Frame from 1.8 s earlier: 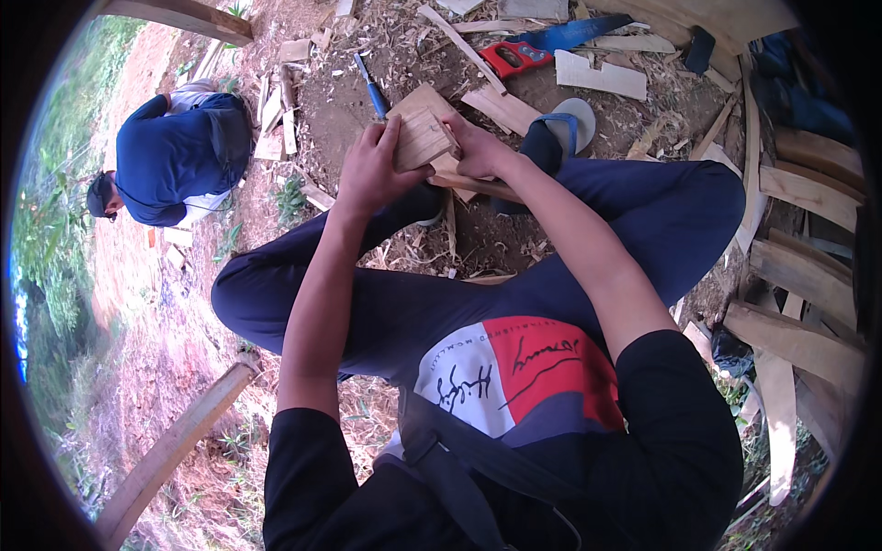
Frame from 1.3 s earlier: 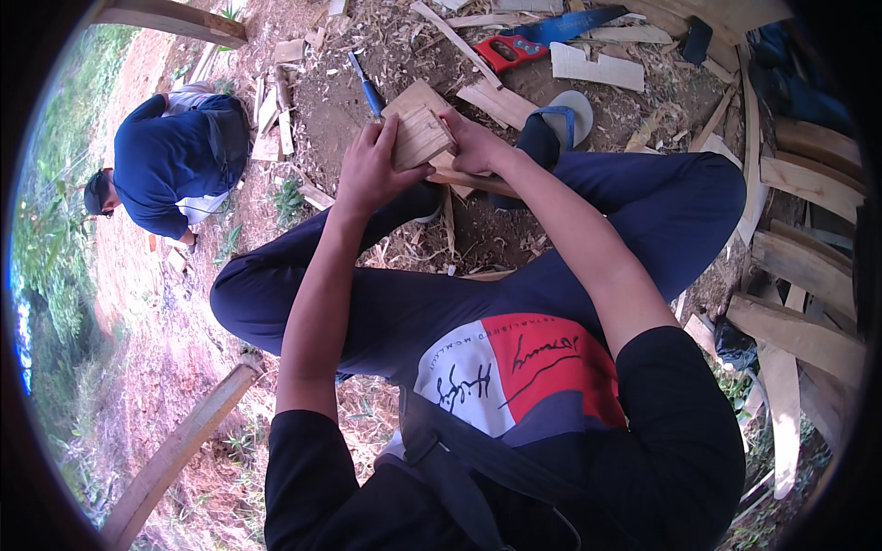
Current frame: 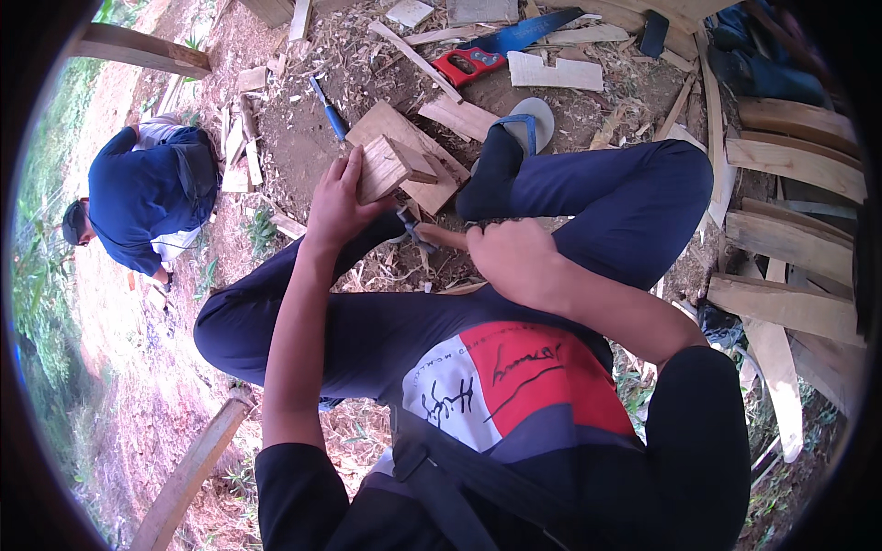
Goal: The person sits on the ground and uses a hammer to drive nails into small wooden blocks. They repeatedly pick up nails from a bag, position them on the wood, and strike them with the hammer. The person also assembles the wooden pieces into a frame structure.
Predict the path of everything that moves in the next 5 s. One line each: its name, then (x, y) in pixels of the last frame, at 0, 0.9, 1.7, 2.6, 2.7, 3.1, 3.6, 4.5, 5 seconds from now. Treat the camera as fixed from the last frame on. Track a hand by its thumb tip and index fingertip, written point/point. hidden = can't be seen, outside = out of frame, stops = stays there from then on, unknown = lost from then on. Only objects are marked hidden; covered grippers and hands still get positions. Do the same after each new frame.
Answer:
claw hammer with wooden handle: (444, 237) (549, 76) (474, 155) (468, 159) (469, 147) (469, 145) (464, 160) (464, 138) (494, 103)
left hand: (391, 201)/(358, 145) (380, 208)/(349, 155) (399, 197)/(370, 141) (403, 194)/(372, 137) (402, 195)/(372, 137) (402, 195)/(371, 138) (401, 197)/(371, 139) (404, 192)/(375, 138) (400, 198)/(368, 142)
right hand: (490, 261)/(488, 244) (533, 171)/(530, 136) (523, 214)/(521, 221) (520, 209)/(530, 212) (521, 211)/(531, 212) (514, 217)/(523, 213) (502, 222)/(515, 218) (507, 217)/(518, 214) (516, 217)/(523, 217)

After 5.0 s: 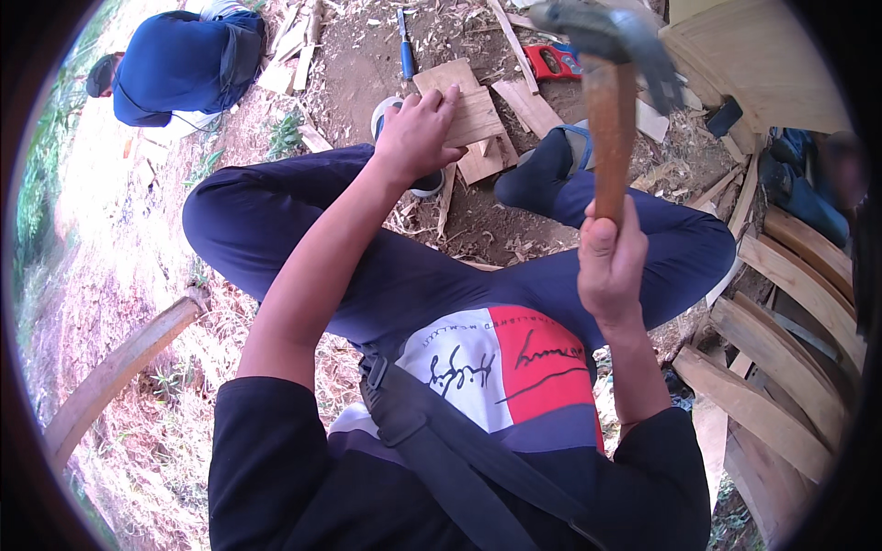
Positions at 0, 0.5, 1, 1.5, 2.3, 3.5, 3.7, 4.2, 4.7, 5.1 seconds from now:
claw hammer with wooden handle: (611, 110) (531, 149) (496, 78) (471, 72) (459, 71) (463, 70) (460, 68) (462, 69) (463, 69) (469, 72)
L-shaped wooden block assembly: (469, 118) (471, 118) (447, 110) (446, 113) (435, 111) (447, 107) stops
left hand: (457, 153)/(452, 88) (457, 151)/(454, 87) (448, 145)/(425, 84) (454, 149)/(426, 88) (432, 101)/(445, 119) (453, 143)/(430, 83) (452, 142)/(428, 81) (449, 142)/(433, 78) (448, 140)/(433, 78) (457, 139)/(433, 79)
right hand: (589, 212)/(585, 217) (552, 207)/(559, 217) (471, 130)/(499, 103) (457, 133)/(483, 116) (462, 133)/(481, 122) (463, 132)/(485, 121) stops

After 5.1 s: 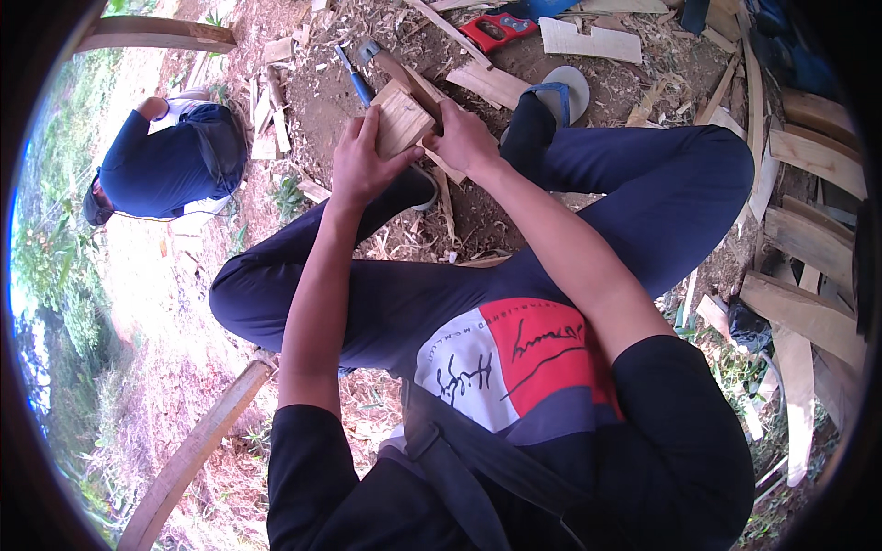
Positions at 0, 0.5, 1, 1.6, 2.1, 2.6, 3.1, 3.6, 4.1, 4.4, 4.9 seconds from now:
claw hammer with wooden handle: (405, 81) (398, 84) (401, 80) (401, 81) (404, 81) (402, 81) (404, 80) (420, 82) (437, 92) (483, 75) (492, 102)
right hand: (427, 138)/(445, 116) (425, 140)/(442, 120) (427, 138)/(445, 114) (427, 138)/(443, 115) (428, 138)/(445, 115) (427, 139)/(443, 117) (425, 138)/(442, 113) (441, 138)/(446, 117) (458, 132)/(468, 123) (511, 127)/(511, 146) (527, 189)/(533, 178)

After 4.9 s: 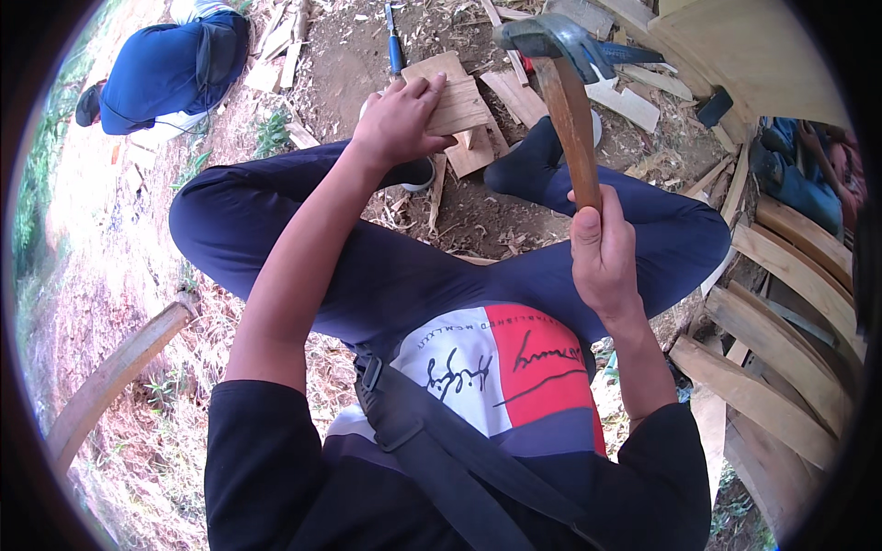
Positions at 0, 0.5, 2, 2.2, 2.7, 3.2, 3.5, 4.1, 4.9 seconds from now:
claw hammer with wooden handle: (571, 121) (550, 131) (533, 134) (600, 95) (572, 128) (529, 131) (514, 138) (553, 94) (524, 166)
L-shaped wooden block assembly: (456, 109) (457, 110) (458, 110) (456, 111) (457, 111) (454, 115) (452, 112) (421, 84) (407, 41)
left hand: (447, 140)/(440, 73) (448, 143)/(440, 76) (448, 140)/(445, 77) (446, 144)/(439, 78) (445, 144)/(440, 76) (443, 147)/(440, 82) (441, 139)/(440, 75) (430, 106)/(392, 75) (371, 40)/(389, 57)
right hand: (577, 206)/(572, 198) (558, 201)/(561, 198) (546, 194)/(554, 196) (591, 191)/(581, 183) (568, 205)/(570, 201) (552, 193)/(560, 197) (538, 194)/(551, 197) (562, 151)/(550, 170) (518, 178)/(517, 192)

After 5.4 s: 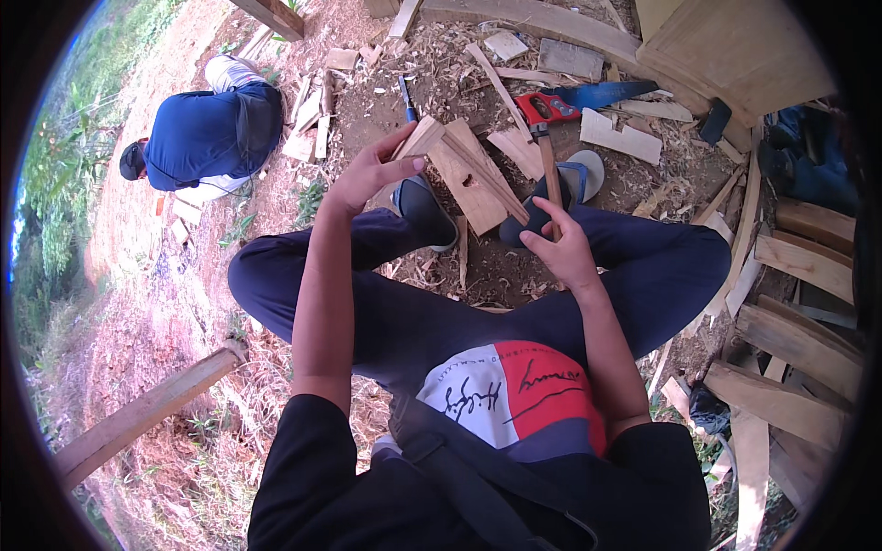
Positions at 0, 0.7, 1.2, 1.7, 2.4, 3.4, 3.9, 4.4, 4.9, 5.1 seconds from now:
claw hammer with wooden handle: (550, 172) (553, 180) (630, 205) (592, 172) stops
L-shaped wooden block assembly: (424, 139) (436, 159) (383, 114) (347, 114) (343, 109) (358, 106) (363, 105) (355, 109) stops
short wooden plank: (517, 152) (517, 152) (517, 152) (519, 144) (489, 95) (434, 77) (447, 82) (439, 73) (424, 64) (430, 60)
right hand: (523, 236)/(538, 201) (543, 213)/(557, 192) (607, 197)/(624, 175) (528, 175)/(547, 160) (496, 131)/(504, 109) (453, 68)/(467, 58) (471, 76)/(477, 64) (453, 79)/(471, 61) (422, 88)/(463, 64) (424, 83)/(464, 63)

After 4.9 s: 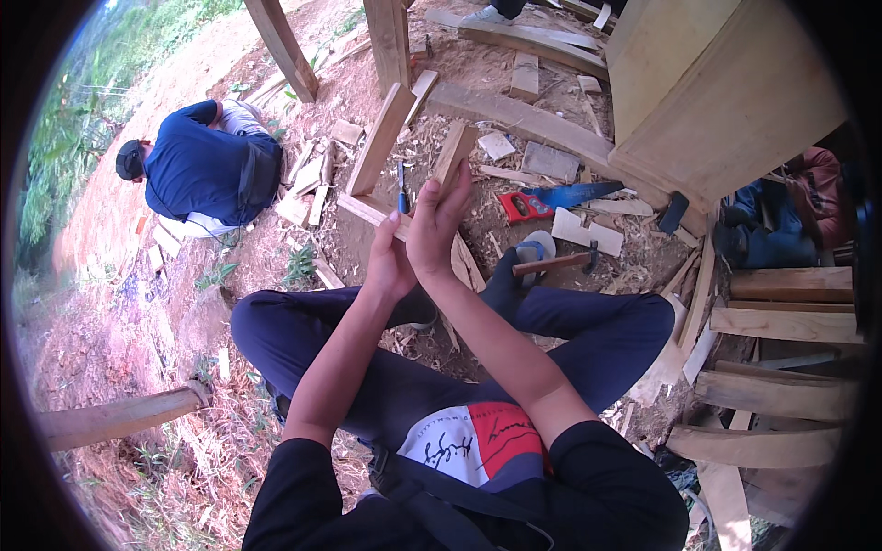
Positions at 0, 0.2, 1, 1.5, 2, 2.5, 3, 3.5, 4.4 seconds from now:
L-shaped wooden block assembly: (371, 186) (370, 182) (369, 182) (368, 183) (372, 184) (379, 182) (421, 237) (426, 275) (415, 275)
short wooden plank: (449, 165) (451, 162) (458, 175) (458, 169) (461, 169) (470, 179) (483, 229) (463, 251) (474, 251)
left hand: (394, 211)/(426, 201) (388, 211)/(420, 199) (395, 208)/(407, 196) (400, 211)/(394, 200) (406, 218)/(401, 201) (417, 218)/(404, 203) (445, 249)/(428, 254) (457, 276)/(445, 293) (418, 258)/(406, 262)
right hand: (436, 182)/(467, 165) (437, 178)/(467, 164) (458, 171)/(475, 157) (457, 171)/(472, 157) (459, 176)/(474, 159) (470, 185)/(481, 171) (483, 230)/(486, 233) (466, 248)/(465, 248) (469, 250)/(479, 241)

